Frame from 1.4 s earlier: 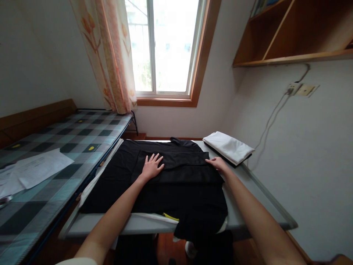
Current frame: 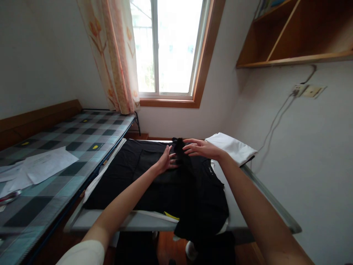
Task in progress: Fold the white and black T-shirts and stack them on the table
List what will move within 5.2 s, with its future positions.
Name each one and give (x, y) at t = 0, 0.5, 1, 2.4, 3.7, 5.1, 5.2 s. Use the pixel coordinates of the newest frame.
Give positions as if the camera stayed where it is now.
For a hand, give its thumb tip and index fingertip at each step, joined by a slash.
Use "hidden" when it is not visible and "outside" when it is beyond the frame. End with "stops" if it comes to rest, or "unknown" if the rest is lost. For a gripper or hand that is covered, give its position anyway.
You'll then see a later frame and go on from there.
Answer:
plain black folded T-shirt: (171, 165) (166, 165) (165, 165) (164, 167) (163, 165) (159, 166) (156, 165)
left hand: (171, 148)/(173, 147) (175, 160)/(169, 150) (170, 159)/(170, 151) (144, 157)/(144, 155) (150, 154)/(149, 155) (152, 162)/(154, 157) (150, 159)/(153, 154)
right hand: (189, 146)/(185, 143) (177, 167)/(178, 157) (173, 167)/(173, 158) (185, 161)/(187, 162) (182, 148)/(181, 146) (172, 161)/(169, 155) unknown

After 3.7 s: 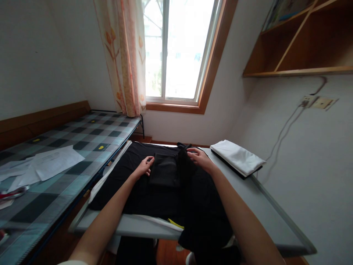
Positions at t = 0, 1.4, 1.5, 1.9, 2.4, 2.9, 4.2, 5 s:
plain black folded T-shirt: (168, 169) (165, 170) (162, 169) (172, 131) (172, 159) (172, 160) (171, 161) (228, 129)
left hand: (155, 158)/(154, 158) (157, 165)/(159, 160) (155, 162)/(158, 158) (163, 141)/(168, 131) (165, 172)/(168, 168) (159, 171)/(162, 168) (159, 168)/(161, 169) (159, 170)/(159, 173)
right hand: (188, 154)/(187, 152) (178, 166)/(174, 160) unknown

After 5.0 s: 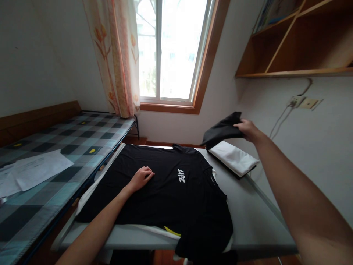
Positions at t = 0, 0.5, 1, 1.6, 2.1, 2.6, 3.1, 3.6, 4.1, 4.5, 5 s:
plain black folded T-shirt: (223, 130) hidden hidden (234, 154) stops
black T-shirt with LIFE print: (163, 184) (163, 184) (163, 184) (163, 184) (163, 184) (164, 171) (164, 170) (165, 164) stops
white T-shirt: (154, 229) (154, 229) (154, 229) (154, 229) (156, 228) (164, 203) (164, 202) (195, 217) (197, 216) (201, 215) (201, 215)
left hand: (154, 174)/(154, 177) (154, 173)/(154, 177) (154, 173)/(154, 176) (153, 174)/(156, 173) (147, 183)/(145, 170) (149, 169)/(147, 160) (150, 174)/(145, 165) (151, 168)/(148, 160) (149, 168)/(147, 161) (149, 168)/(147, 161) (143, 166)/(140, 160)

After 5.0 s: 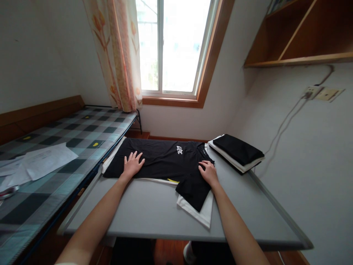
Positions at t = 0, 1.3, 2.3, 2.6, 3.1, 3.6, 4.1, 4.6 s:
left hand: (144, 159)/(142, 154) (122, 159)/(119, 159) (122, 158)/(118, 159) (123, 159)/(120, 156) (119, 158)/(119, 155) (121, 159)/(117, 158) (116, 166)/(116, 163) (140, 169)/(141, 166)
right hand: (200, 166)/(199, 163) (216, 166)/(217, 167) (217, 165)/(217, 162) (217, 165)/(216, 162) (217, 166)/(217, 165) (214, 166)/(217, 164) (214, 176)/(214, 172) (215, 176)/(214, 176)

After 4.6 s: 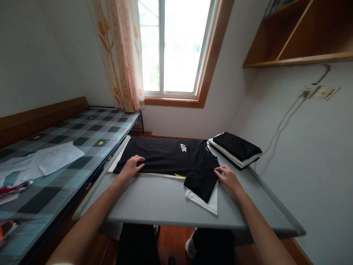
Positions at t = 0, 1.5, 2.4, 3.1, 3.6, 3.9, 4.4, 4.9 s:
left hand: (144, 165)/(145, 162) (186, 165)/(182, 164) (186, 166)/(183, 160) (184, 167)/(183, 163) (183, 167)/(183, 167) (182, 166)/(182, 165) (182, 167)/(182, 166) (183, 170)/(182, 168)
right hand: (215, 171)/(214, 171) (205, 158)/(205, 160) (203, 161)/(204, 161) (196, 155)/(195, 155) (210, 161)/(210, 163) (210, 162)/(209, 163) (207, 162)/(207, 161) (188, 153)/(187, 153)

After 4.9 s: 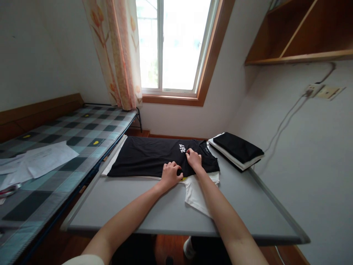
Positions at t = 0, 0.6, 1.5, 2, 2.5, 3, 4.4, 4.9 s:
white T-shirt: (196, 194) (196, 194) (196, 194) (196, 194) (196, 194) (196, 194) (196, 194) (168, 202)
left hand: (182, 173)/(181, 170) (183, 176)/(181, 173) (185, 177)/(189, 168) (169, 172)/(169, 161) (122, 177)/(124, 173) (115, 174)/(117, 173) (111, 177)/(120, 168) unknown
right hand: (187, 154)/(187, 154) (201, 160)/(201, 158) (202, 161)/(200, 157) (195, 169)/(194, 161) (213, 172)/(208, 168) (212, 169)/(208, 167) (215, 170)/(209, 169) (224, 187)/(220, 187)

